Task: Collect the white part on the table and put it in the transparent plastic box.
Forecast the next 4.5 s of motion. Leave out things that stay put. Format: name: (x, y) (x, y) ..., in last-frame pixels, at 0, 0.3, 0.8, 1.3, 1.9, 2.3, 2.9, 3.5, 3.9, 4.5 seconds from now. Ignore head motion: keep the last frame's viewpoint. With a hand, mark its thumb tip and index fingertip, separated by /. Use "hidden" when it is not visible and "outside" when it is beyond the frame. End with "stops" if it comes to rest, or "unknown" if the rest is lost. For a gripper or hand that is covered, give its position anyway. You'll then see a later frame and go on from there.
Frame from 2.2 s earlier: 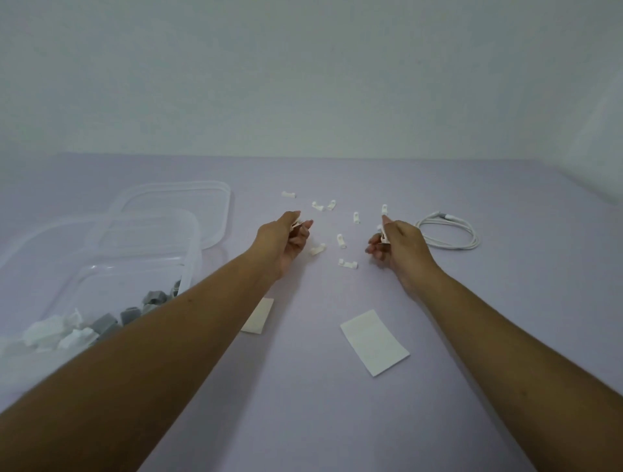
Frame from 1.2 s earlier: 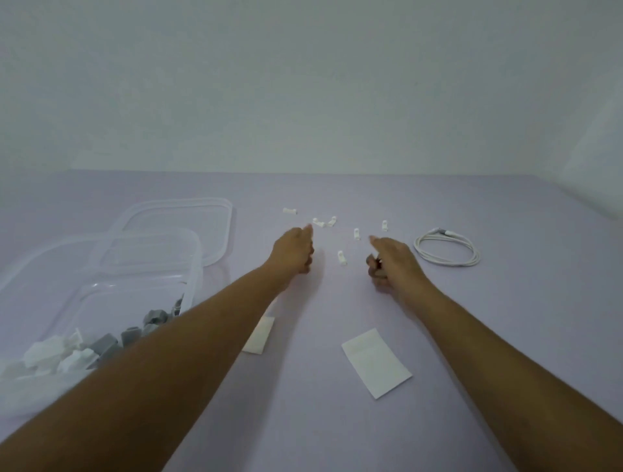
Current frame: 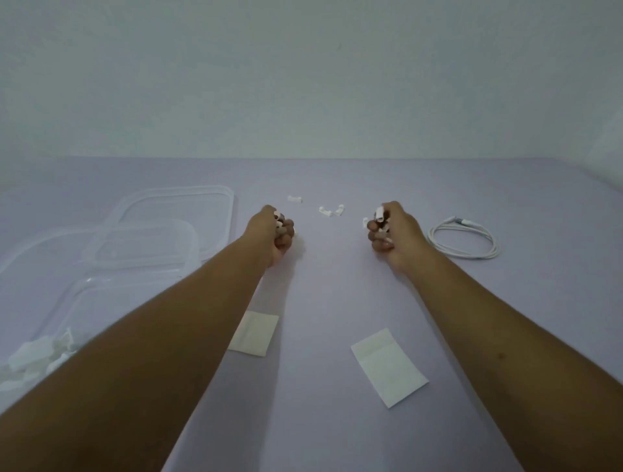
bunch of small white plastic clips: (279, 221) (286, 216) (296, 209) (305, 202) hidden hidden hidden hidden (285, 191) (102, 216)
bunch of small white plastic clips: (382, 221) (390, 215) (401, 206) (412, 198) (398, 200) (389, 201) hidden hidden (355, 190) (227, 182)
left hand: (280, 220)/(284, 220) (273, 195)/(290, 210) (306, 213)/(294, 222) (302, 188)/(314, 191) (341, 199)/(319, 200) (310, 163)/(319, 194) (284, 159)/(281, 187) (297, 192)/(295, 199) (273, 179)/(288, 186) (85, 191)/(123, 194)
right hand: (380, 211)/(376, 218) (385, 187)/(383, 206) (364, 212)/(368, 222) (417, 184)/(408, 189) (389, 199)/(402, 211) (389, 183)/(388, 203) (346, 178)/(357, 201) (356, 204)/(354, 213) (354, 183)/(353, 191) (251, 162)/(219, 166)

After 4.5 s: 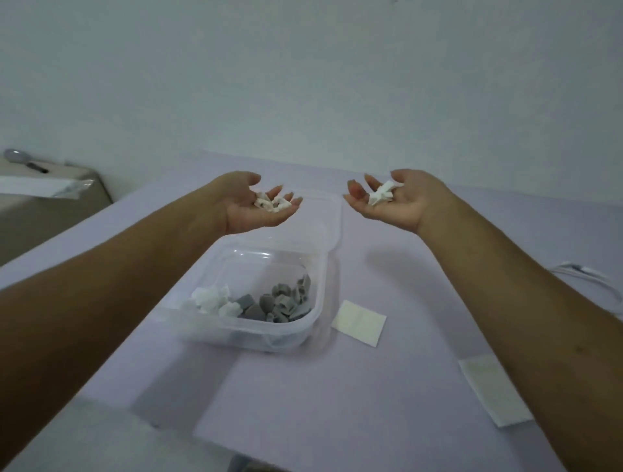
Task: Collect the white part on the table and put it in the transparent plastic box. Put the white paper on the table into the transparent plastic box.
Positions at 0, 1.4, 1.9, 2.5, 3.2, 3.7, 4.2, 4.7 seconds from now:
bunch of small white plastic clips: (272, 203) (235, 254) (231, 256) (225, 259) stops
bunch of small white plastic clips: (384, 193) hidden hidden (225, 259) stops
square off-white paper: (359, 322) (359, 322) (359, 322) (358, 324) (420, 317) (416, 279) (273, 232) (275, 266)
rectangular white paper: (494, 391) (494, 391) (494, 391) (492, 384) (451, 309) (426, 271) (275, 229) (275, 265)
left hand: (262, 183)/(287, 189) (187, 218)/(196, 241) (333, 182)/(319, 174) (365, 342)/(360, 296) (412, 309)/(425, 302) (390, 234)/(397, 252) (259, 227)/(262, 219) (259, 257)/(255, 256)
right hand: (388, 177)/(362, 178) (268, 199)/(265, 231) (410, 195)/(400, 198) (492, 405)/(481, 359) (466, 304)/(458, 300) (433, 260)/(442, 266) (296, 234)/(288, 223) (305, 246)/(294, 240)

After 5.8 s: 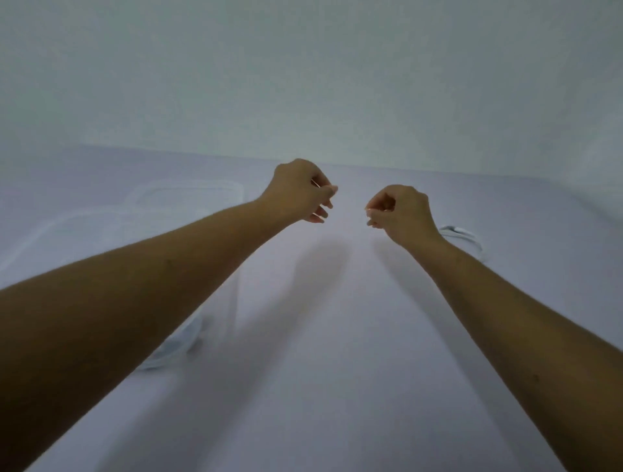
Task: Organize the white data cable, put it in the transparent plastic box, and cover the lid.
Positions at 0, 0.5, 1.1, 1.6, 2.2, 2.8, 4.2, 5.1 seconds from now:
coiled white data cable: (461, 242) (457, 244) (428, 216) (349, 205) (311, 210) (310, 212) (296, 208) (160, 184)
left hand: (334, 187)/(330, 195) (437, 232)/(413, 231) (400, 204)/(395, 204) (318, 182)/(326, 188) (279, 177)/(289, 180) (289, 181)/(295, 184) (268, 182)/(290, 162) (122, 172)/(140, 176)
right hand: (375, 212)/(371, 211) (472, 241)/(485, 241) (456, 209)/(458, 210) (385, 188)/(387, 184) (347, 203)/(336, 205) (354, 191)/(344, 180) (333, 188)/(322, 192) (216, 172)/(206, 172)

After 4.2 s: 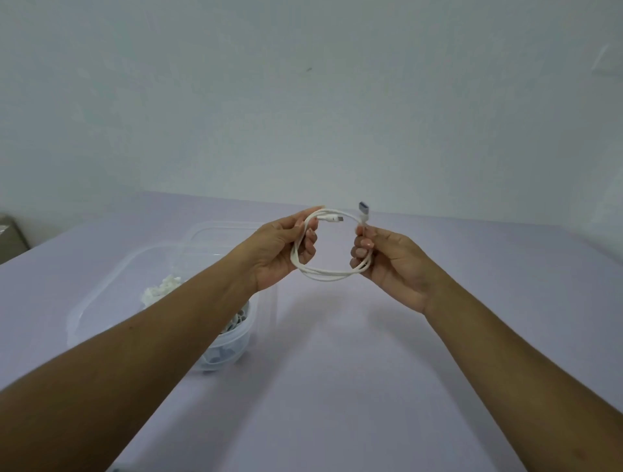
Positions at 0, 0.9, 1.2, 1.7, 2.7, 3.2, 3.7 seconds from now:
coiled white data cable: (331, 244) (238, 224) (202, 268) (203, 296) stops
transparent plastic lid: (226, 244) (226, 244) (226, 244) (226, 244) (226, 223) (167, 256) (178, 289)
left hand: (308, 224)/(326, 210) (210, 216)/(221, 218) (172, 266)/(183, 269) (184, 281)/(184, 272) (164, 201)/(173, 216) (62, 201)/(113, 237) (73, 277)/(100, 263)
right hand: (360, 230)/(351, 233) (274, 216)/(267, 216) (233, 255)/(239, 257) (243, 270)/(237, 272) (271, 209)/(278, 203) (256, 258)/(242, 234) (266, 292)/(241, 261)

